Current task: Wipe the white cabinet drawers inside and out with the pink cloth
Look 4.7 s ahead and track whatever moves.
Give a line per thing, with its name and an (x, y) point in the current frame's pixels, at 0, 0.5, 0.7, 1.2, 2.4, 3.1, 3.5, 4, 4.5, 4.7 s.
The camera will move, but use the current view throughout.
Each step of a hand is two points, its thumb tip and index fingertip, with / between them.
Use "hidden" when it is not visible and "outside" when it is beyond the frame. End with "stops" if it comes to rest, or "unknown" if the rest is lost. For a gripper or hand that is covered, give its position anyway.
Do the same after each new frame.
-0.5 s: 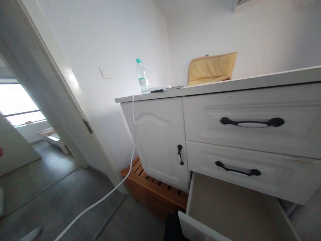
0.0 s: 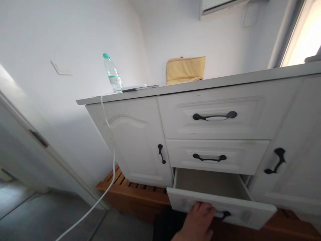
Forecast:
pink and white cloth: hidden outside (269, 223) (227, 179) (233, 195) (181, 184) (199, 185) (233, 207) (179, 172) (178, 183)
white drawer with black handle: (218, 208) (208, 184) stops
left hand: (215, 237)/(216, 212) (205, 197)/(210, 183) (202, 204)/(207, 188) (173, 224)/(171, 213) stops

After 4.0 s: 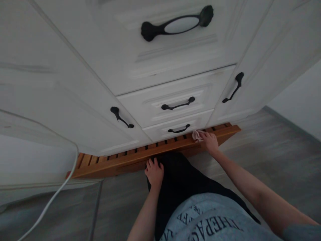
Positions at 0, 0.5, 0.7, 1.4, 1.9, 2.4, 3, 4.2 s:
pink and white cloth: (199, 136) (152, 130) (154, 138) (160, 147) (187, 138) (206, 123) hidden (218, 169)
left hand: (159, 164)/(155, 159) (158, 165)/(155, 159) (158, 164)/(155, 159) (159, 164)/(156, 160) (158, 165)/(155, 159) (160, 165)/(156, 159) (177, 167)/(175, 157) (221, 176)/(205, 148)
right hand: (205, 139)/(199, 134) (153, 133)/(145, 130) (156, 143)/(150, 142) (157, 151)/(155, 151) (188, 138)/(183, 139) (207, 124)/(202, 122) unknown

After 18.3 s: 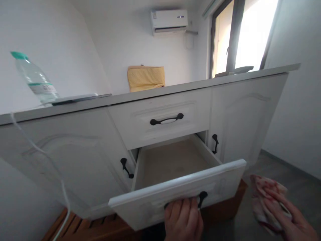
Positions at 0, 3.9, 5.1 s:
pink and white cloth: (268, 201) (188, 161) (194, 153)
white drawer with black handle: (183, 195) (170, 155) (170, 155)
left hand: (196, 210)/(196, 200) outside/(163, 229) outside/(162, 230)
right hand: (267, 200)/(265, 192) (190, 166)/(191, 161) (195, 157)/(192, 153)

